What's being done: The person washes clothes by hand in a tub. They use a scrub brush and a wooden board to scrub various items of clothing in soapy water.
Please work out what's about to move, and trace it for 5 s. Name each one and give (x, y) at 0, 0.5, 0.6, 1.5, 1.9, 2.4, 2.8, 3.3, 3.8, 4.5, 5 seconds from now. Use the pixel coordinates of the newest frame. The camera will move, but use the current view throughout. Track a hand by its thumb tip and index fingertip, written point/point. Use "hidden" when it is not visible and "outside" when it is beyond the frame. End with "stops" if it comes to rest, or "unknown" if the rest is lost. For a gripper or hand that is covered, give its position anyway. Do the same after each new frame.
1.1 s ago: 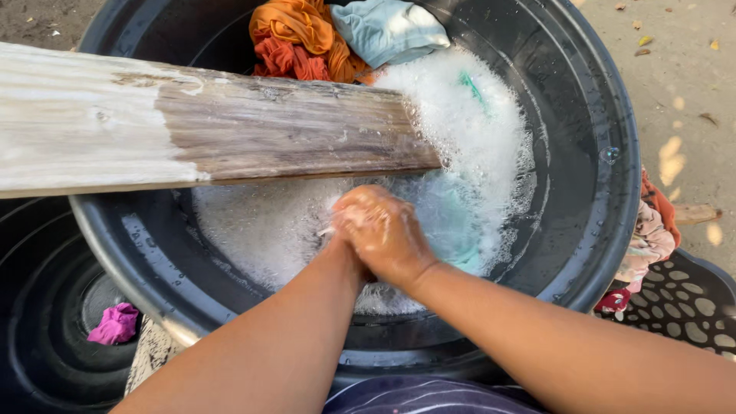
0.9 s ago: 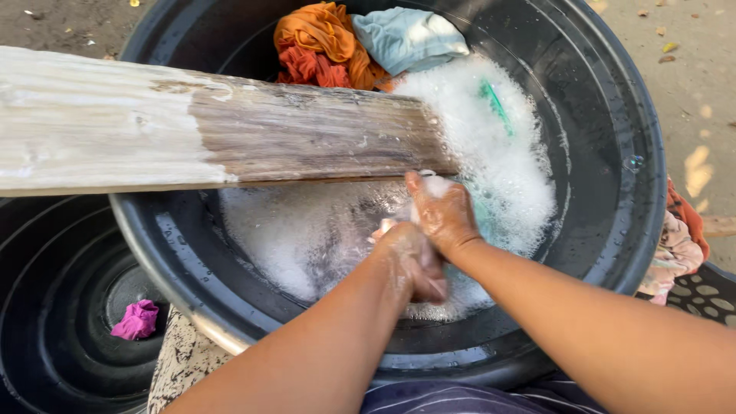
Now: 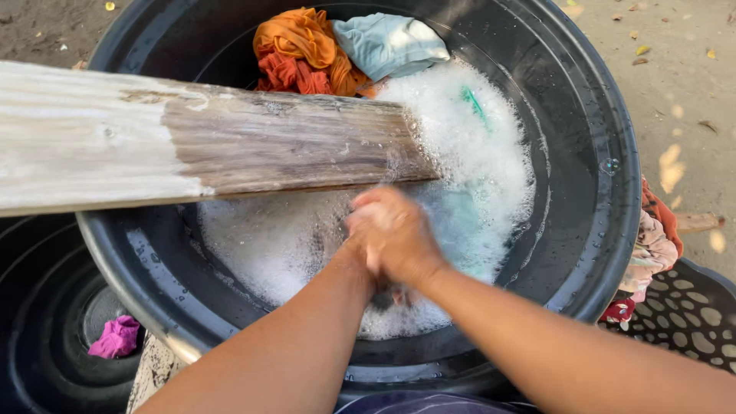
small pale pink garment: (389, 282) (403, 259) (396, 260) (411, 222) (405, 236) (399, 250) (364, 220) (386, 232) (402, 241) (371, 210) (416, 234)
left hand: (427, 233)/(433, 254) (397, 216)/(418, 228) (394, 216)/(414, 231) (396, 176)/(425, 188) (380, 188)/(410, 199) (369, 212)/(395, 227) (383, 182)/(406, 188) (398, 186)/(418, 195) (389, 211)/(414, 222) (379, 183)/(391, 171) (389, 197)/(403, 209)
right hand: (358, 222)/(358, 209) (399, 191)/(392, 180) (417, 205)/(438, 190) (414, 193)/(415, 186) (389, 178)/(396, 220) (417, 228)/(422, 232) (366, 212)/(373, 195) (384, 196)/(390, 193) (431, 203)/(441, 209) (390, 188)/(395, 169) (415, 171)/(419, 186)

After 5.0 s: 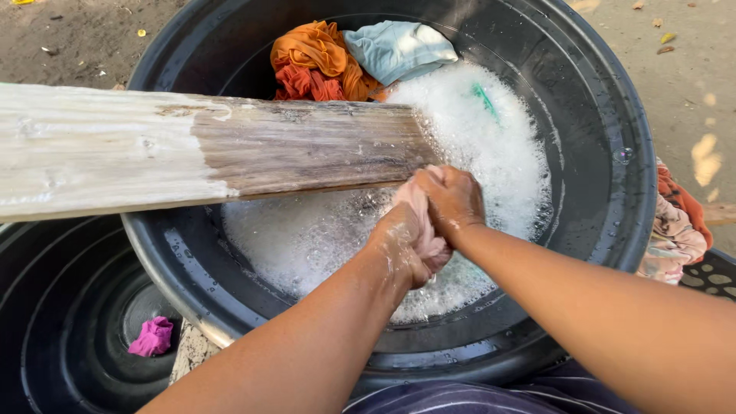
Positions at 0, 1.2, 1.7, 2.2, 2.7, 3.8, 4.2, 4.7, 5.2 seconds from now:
small pale pink garment: (423, 230) (399, 242) (435, 226) (421, 244) (409, 252) (423, 167) (401, 215) (380, 262) (343, 284)
left hand: (394, 195)/(409, 206) (399, 193)/(413, 194) (422, 209)/(433, 213) (407, 209)/(409, 211) (380, 255)/(380, 256) (378, 128)/(437, 140) (463, 173)/(462, 175) (470, 321)/(461, 315) (445, 316)/(442, 311)
right hand: (419, 169)/(425, 184) (387, 169)/(397, 200) (456, 140)/(458, 165) (443, 220)/(434, 217) (421, 246)/(428, 241) (443, 112)/(441, 88) (404, 156)/(378, 155) (377, 285)/(360, 296) (349, 291)/(350, 304)

